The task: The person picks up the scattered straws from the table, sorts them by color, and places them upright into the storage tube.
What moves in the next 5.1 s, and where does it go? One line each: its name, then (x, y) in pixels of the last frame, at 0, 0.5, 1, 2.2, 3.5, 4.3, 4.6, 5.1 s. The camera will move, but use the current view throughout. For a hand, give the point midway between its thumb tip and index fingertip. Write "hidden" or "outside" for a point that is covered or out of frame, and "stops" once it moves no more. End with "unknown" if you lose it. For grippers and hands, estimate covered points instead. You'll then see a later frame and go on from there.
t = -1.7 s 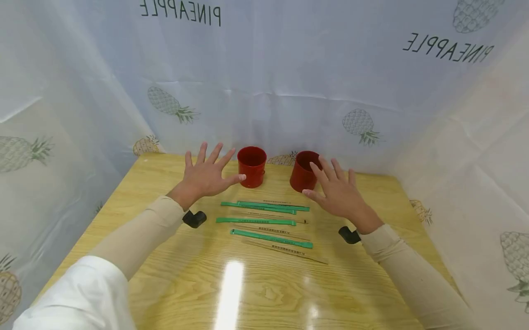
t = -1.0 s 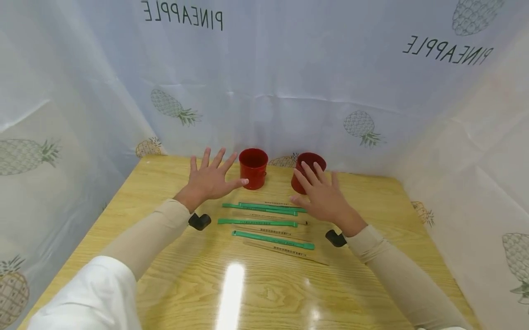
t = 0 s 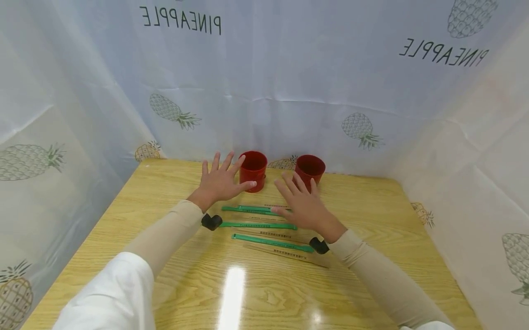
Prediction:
left hand: (247, 170) (250, 169) (251, 161) (252, 157) stops

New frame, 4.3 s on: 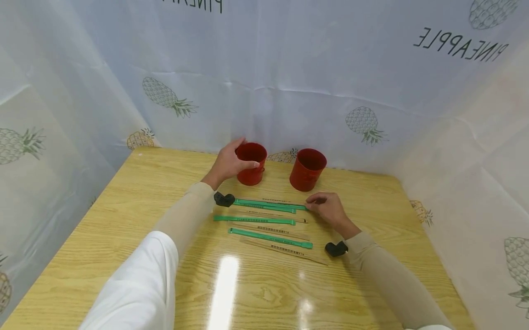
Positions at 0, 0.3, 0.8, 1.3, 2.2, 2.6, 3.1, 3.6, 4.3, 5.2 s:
brown paper-wrapped straw: (274, 201) (274, 201) (273, 200) (273, 200) (288, 170) (277, 148) (278, 127) (264, 115) (252, 112) (248, 141)
right hand: (307, 204) (305, 203) (300, 205) (301, 210) (313, 199) (293, 182) (274, 163) (263, 151) (251, 146) (259, 155)

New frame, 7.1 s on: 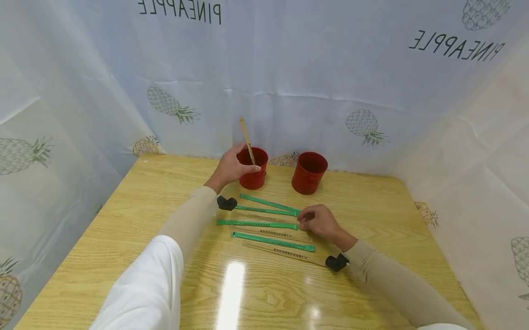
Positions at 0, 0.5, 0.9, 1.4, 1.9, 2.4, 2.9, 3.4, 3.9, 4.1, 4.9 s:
brown paper-wrapped straw: (269, 219) (269, 211) (285, 178) (282, 156) (271, 128) (259, 113) (249, 114) (244, 126) (249, 144) stops
right hand: (299, 225) (304, 223) (306, 209) (295, 194) (280, 170) (265, 155) (257, 149) (257, 150) (265, 160) (270, 170) (297, 225)

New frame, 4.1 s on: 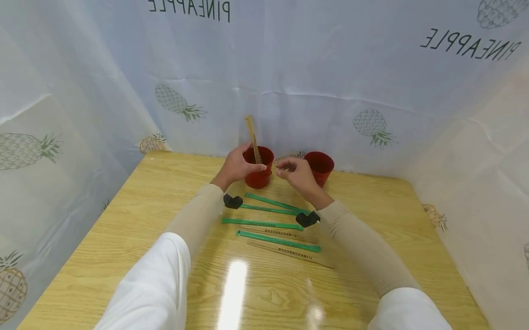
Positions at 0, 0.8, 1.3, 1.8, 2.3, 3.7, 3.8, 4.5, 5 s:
brown paper-wrapped straw: (278, 233) (278, 233) (278, 233) (277, 233) (278, 230) (282, 170) (282, 166) (273, 132) (267, 113)
right hand: (276, 169) (303, 225) (308, 238) (306, 242) (309, 240) (295, 209) (292, 204) (276, 171) (268, 150)

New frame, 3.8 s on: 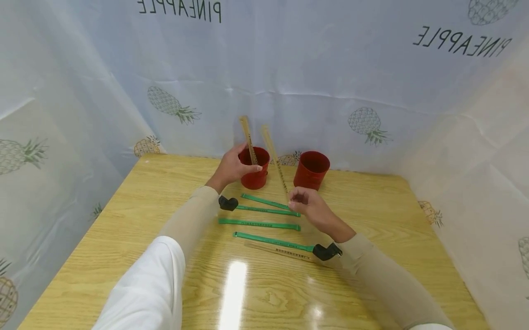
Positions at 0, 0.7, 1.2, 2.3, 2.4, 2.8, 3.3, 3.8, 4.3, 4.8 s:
brown paper-wrapped straw: (277, 166) (267, 133) (261, 113) (252, 143) stops
right hand: (288, 205) (271, 172) (263, 151) (259, 150) (260, 151) (270, 170) (286, 212) (315, 249) (321, 261) (321, 266)

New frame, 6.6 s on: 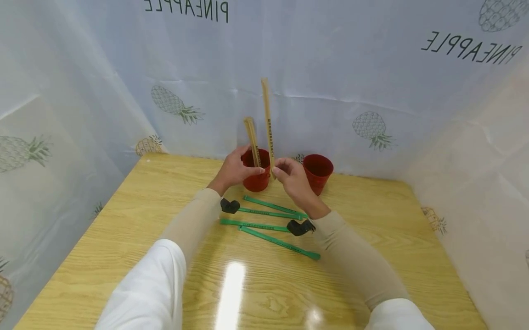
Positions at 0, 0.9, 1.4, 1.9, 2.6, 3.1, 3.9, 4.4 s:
brown paper-wrapped straw: (269, 128) (257, 111) (259, 144) stops
left hand: (259, 156) (260, 155) (259, 156) (259, 155) (258, 154) (282, 155) (308, 163) (317, 164)
right hand: (272, 169) (260, 145) (261, 150) (266, 162) (284, 189) (296, 201) (310, 211) (311, 215)

